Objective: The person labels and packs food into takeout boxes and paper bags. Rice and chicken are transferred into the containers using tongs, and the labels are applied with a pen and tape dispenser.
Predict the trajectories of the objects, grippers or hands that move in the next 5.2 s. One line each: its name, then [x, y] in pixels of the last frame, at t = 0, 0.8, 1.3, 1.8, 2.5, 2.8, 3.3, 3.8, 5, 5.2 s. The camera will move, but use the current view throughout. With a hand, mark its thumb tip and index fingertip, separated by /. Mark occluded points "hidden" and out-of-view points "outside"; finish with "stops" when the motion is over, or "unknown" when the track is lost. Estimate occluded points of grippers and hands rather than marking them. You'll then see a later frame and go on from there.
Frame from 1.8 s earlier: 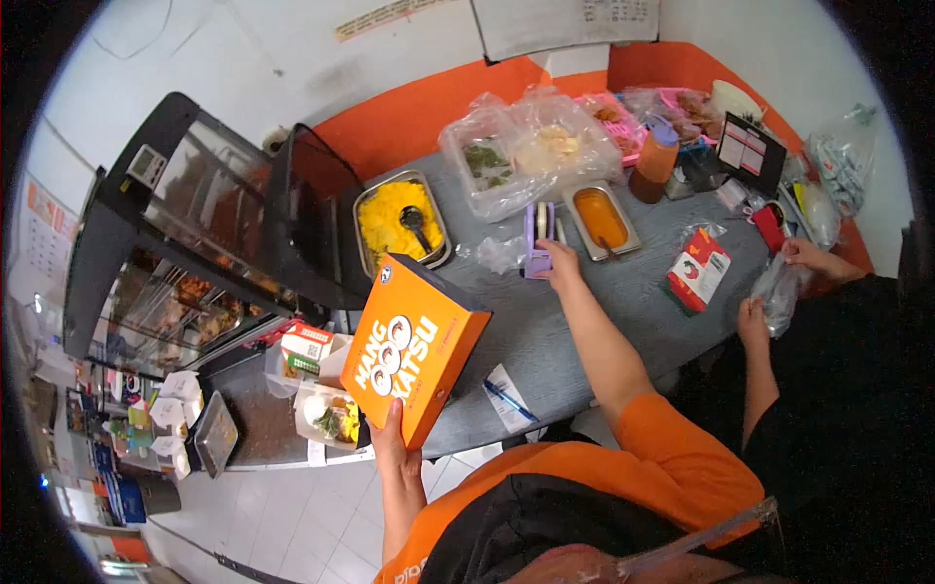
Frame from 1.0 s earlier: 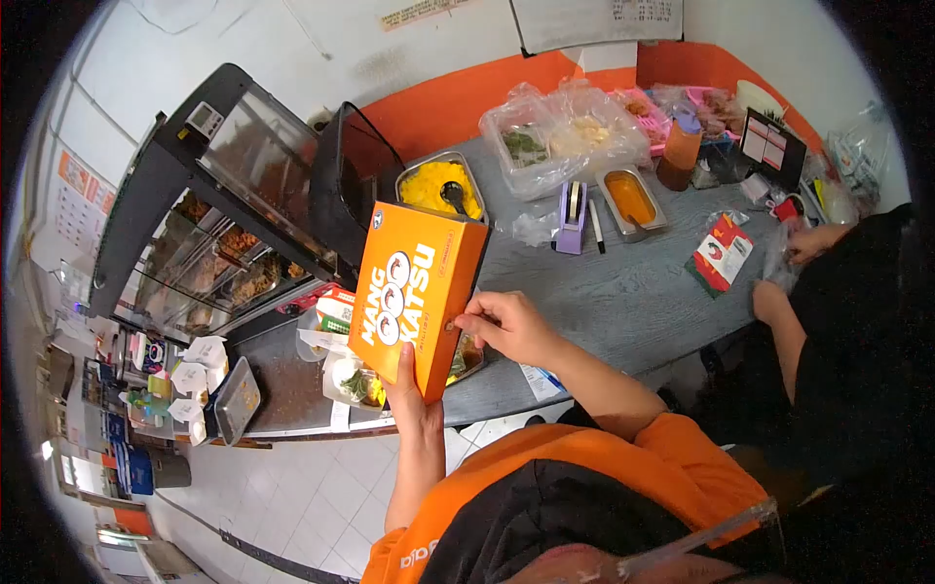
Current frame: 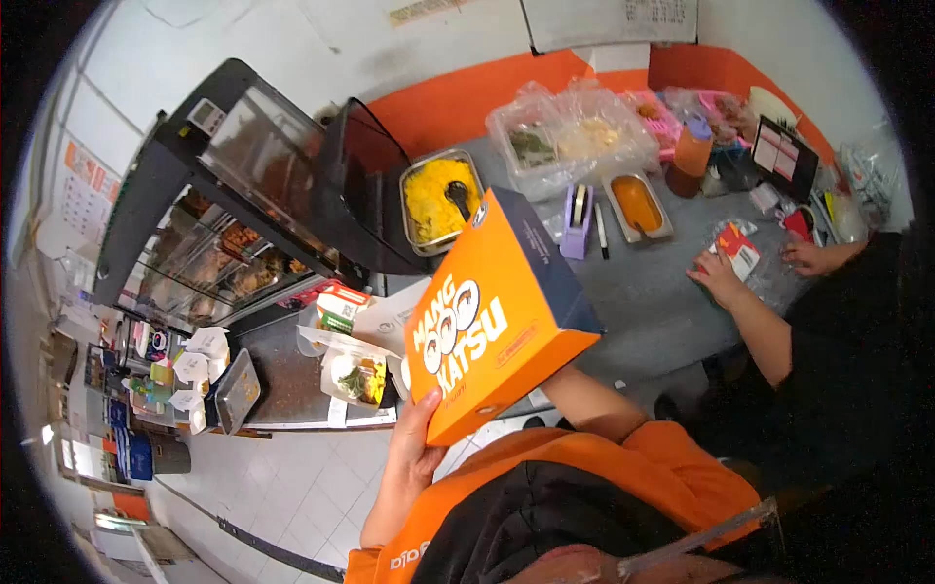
large orange Mang Katsu box: [489, 314] [532, 296] [555, 339] stops
white order receipt: [562, 373] [600, 355] [610, 367] [613, 326] [549, 335] [545, 325] [544, 329] [552, 338] stops
blue pen: [545, 381] [545, 381] [545, 381] [545, 381] [628, 310] [597, 313] stops
left hand: [425, 386]/[436, 371] [527, 325]/[485, 332] [551, 375]/[562, 381] [563, 370]/[574, 384] [545, 323]/[544, 327] [545, 324]/[530, 307] [541, 352]/[532, 326] [547, 359]/[541, 329] stops
right hand: [470, 334]/[476, 319] [603, 388]/[602, 372] [603, 387]/[608, 362] [617, 343]/[615, 330] [621, 335]/[627, 320] [551, 317]/[555, 305] [562, 242]/[578, 226] [576, 215]/[573, 221] [599, 243]/[595, 247] [598, 248]/[594, 252]

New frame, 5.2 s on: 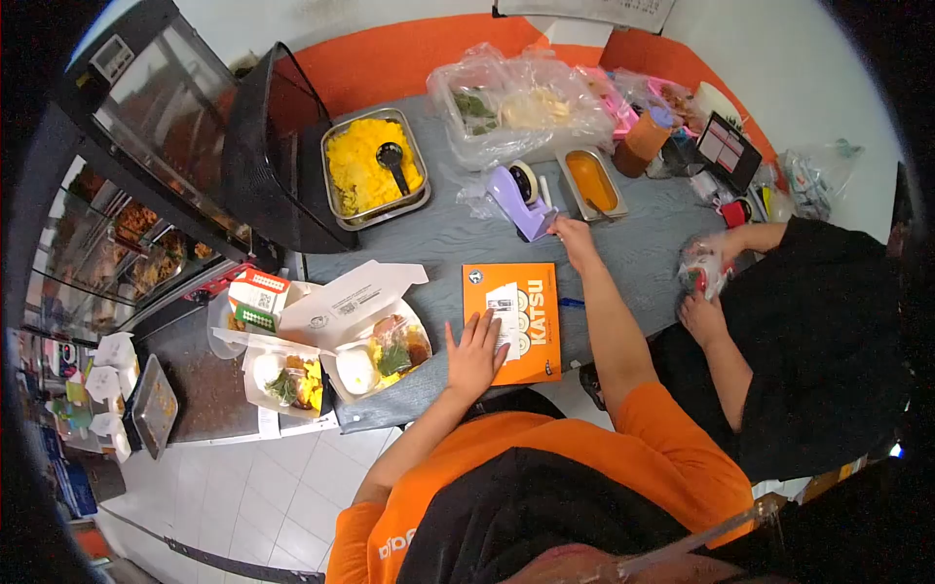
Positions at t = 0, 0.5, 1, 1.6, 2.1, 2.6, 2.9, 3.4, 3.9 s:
large orange Mang Katsu box: [511, 323] [511, 323] [511, 323] [511, 323] [541, 297] stops
white order receipt: [504, 317] [501, 321] [505, 318] [502, 320] [533, 297] [545, 290] stops
blue pen: [571, 302] [571, 302] [571, 302] [571, 302] [576, 273] [437, 283] [394, 333] [380, 322] [443, 378]
white order receipt: [269, 422] [269, 422] [269, 422] [269, 422] [269, 422] [269, 422] [263, 420] [249, 427] [434, 378]
small orange Mang Katsu box: [375, 350] [375, 350] [375, 350] [375, 350] [375, 350] [375, 350] [377, 352] [358, 345] [357, 345]
left hand: [505, 348]/[495, 322] [505, 347]/[496, 325] [503, 348]/[494, 326] [487, 393]/[468, 347] [519, 365]/[501, 323] [323, 398]/[318, 395] [275, 415]/[247, 415] [244, 428]/[240, 429] [432, 385]/[407, 362]
right hand: [552, 224]/[546, 228] [490, 304]/[496, 305] [523, 307]/[549, 309] [574, 342]/[581, 324] [582, 293]/[584, 283] [462, 289]/[466, 282] [421, 327]/[431, 324] [400, 316]/[411, 313] [496, 338]/[480, 344]

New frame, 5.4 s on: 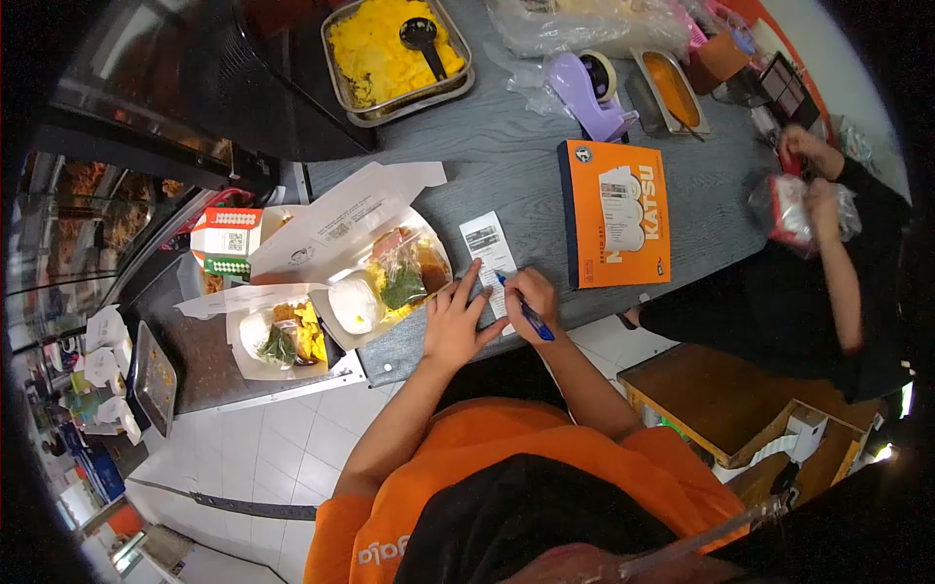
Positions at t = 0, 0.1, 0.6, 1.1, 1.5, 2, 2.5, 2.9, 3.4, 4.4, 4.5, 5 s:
blue pen: [526, 307] [530, 303] [527, 305] [529, 311] [525, 324] [531, 330] [491, 263] [485, 268] [476, 274] stops
small orange Mang Katsu box: [280, 333] [280, 333] [280, 333] [280, 333] [280, 333] [280, 333] [280, 333] [282, 338] [261, 352] [243, 369] [254, 361] [262, 357]
left hand: [501, 322]/[488, 291] [503, 322]/[488, 292] [503, 323]/[484, 293] [502, 323]/[482, 294] [502, 323]/[481, 295] [504, 323]/[482, 294] [502, 330]/[480, 295] [241, 371]/[221, 375] [232, 392]/[228, 392] [202, 393]/[191, 372] [218, 398]/[204, 374] [221, 390]/[217, 367]
right hand: [513, 286]/[512, 283] [516, 283]/[515, 281] [517, 283]/[516, 284] [518, 292]/[518, 294] [509, 305]/[511, 306] [515, 311]/[517, 314] [511, 273]/[482, 250] [405, 288]/[388, 275] [261, 384]/[248, 375] [240, 348]/[227, 334] [267, 359]/[253, 346] [267, 347]/[255, 312]

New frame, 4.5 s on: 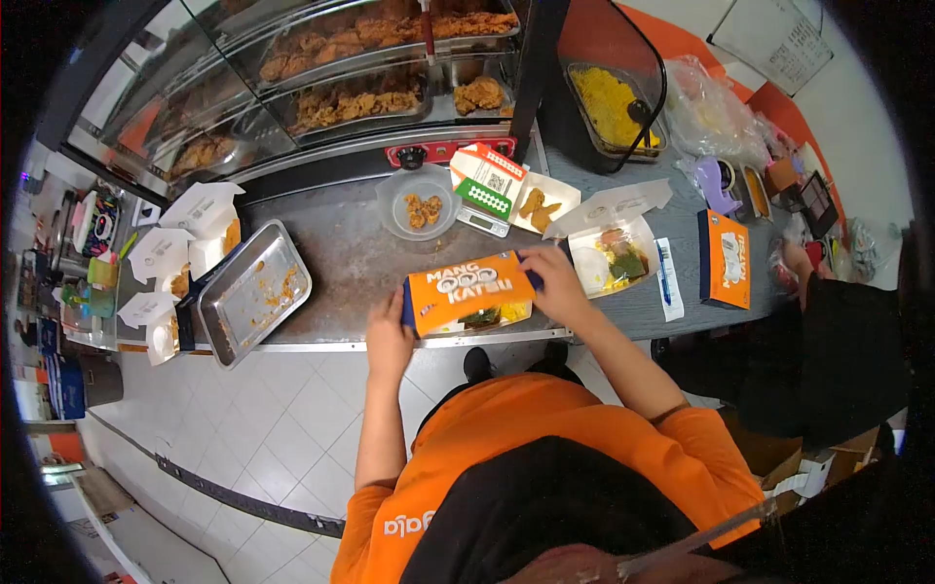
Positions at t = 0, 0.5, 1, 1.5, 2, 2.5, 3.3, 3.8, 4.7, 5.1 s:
small orange Mang Katsu box: [469, 293] [471, 295] [477, 292] [468, 286] [449, 267] stops
left hand: [400, 322]/[398, 288] [422, 310]/[414, 288] [465, 349]/[447, 284] [451, 333]/[450, 294] [448, 311]/[437, 266] [585, 237]/[586, 205] [595, 280]/[578, 241] [618, 309]/[621, 257] [631, 301]/[643, 261] [646, 280]/[649, 239]
right hand: [524, 284]/[521, 265] [512, 277]/[510, 244] [521, 319]/[504, 256] [521, 300]/[491, 290] [639, 225]/[657, 196] [674, 206]/[677, 192] [663, 275]/[656, 236] [657, 300]/[648, 252] [655, 286]/[643, 271] [733, 207]/[748, 198]

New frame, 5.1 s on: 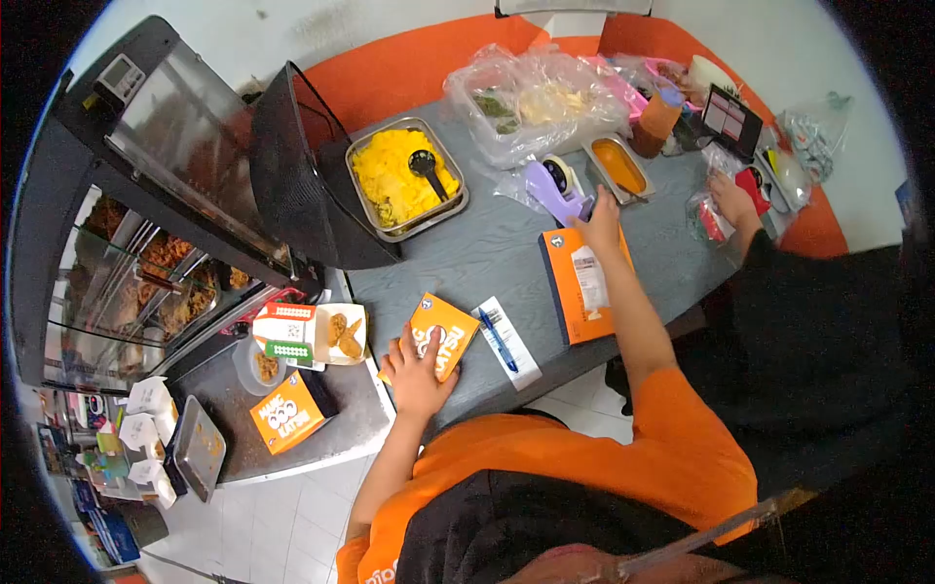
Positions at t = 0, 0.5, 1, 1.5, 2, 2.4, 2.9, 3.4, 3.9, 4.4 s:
small orange Mang Katsu box: [291, 412] [291, 412] [291, 412] [291, 412] [291, 412] [291, 412] [291, 412] [289, 410] [315, 406] [302, 414]
small orange Mang Katsu box: [431, 342] [427, 334] [420, 329] [428, 342] [428, 353] [427, 368] stops
left hand: [454, 372]/[437, 331] [455, 355]/[431, 319] [450, 352]/[424, 316] [453, 359]/[423, 327] [458, 375]/[427, 338] [396, 405]/[384, 395] [342, 435]/[316, 425] [311, 441]/[278, 387] [338, 427]/[295, 388] [329, 433]/[284, 398]
right hand: [577, 211]/[595, 189] [535, 198]/[537, 201] [557, 219]/[558, 217] [448, 342]/[456, 293] [498, 201]/[517, 186] [410, 213]/[418, 199] [357, 242]/[355, 235] [475, 279]/[468, 275] [365, 403]/[358, 395] [317, 432]/[305, 383]

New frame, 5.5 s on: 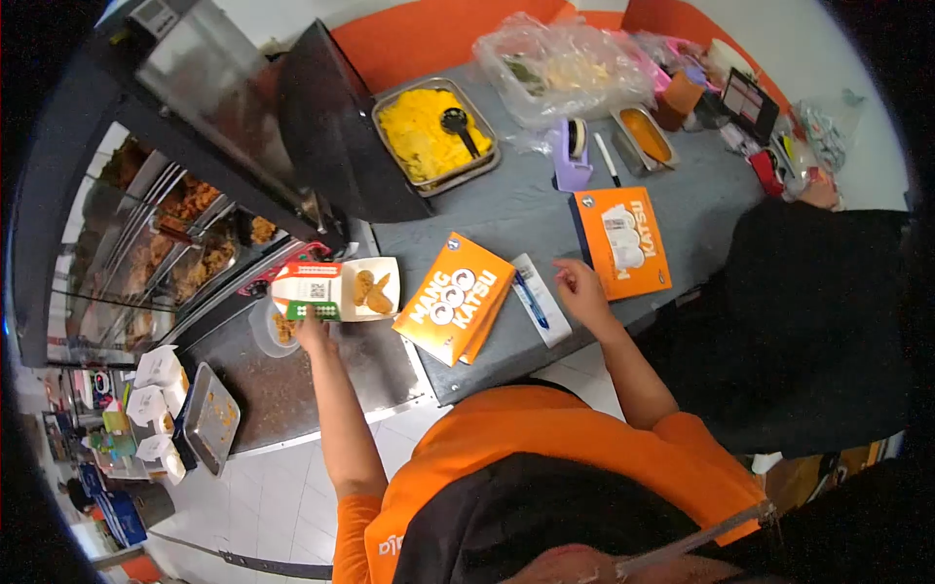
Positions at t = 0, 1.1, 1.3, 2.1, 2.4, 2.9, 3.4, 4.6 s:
white, red and green chicken box: [336, 291] [322, 321] [318, 328] [329, 350] [328, 346] [387, 276] [437, 283] [455, 308]
fried chicken piece: [362, 286] [409, 290] [409, 290] [385, 303] [353, 334] [450, 298] [476, 303] hidden
left hand: [307, 303]/[304, 299] [297, 325]/[306, 312] [284, 347]/[290, 336] [307, 373]/[306, 368] [303, 366]/[305, 357] [335, 265]/[334, 257] [382, 280]/[362, 252] [432, 348]/[439, 359]
right hand: [562, 282]/[556, 263] [543, 279]/[538, 274] [494, 253]/[488, 247] [370, 296]/[384, 290] [355, 316]/[372, 314] [456, 281]/[465, 275] [448, 237]/[448, 200] [470, 337]/[448, 306]

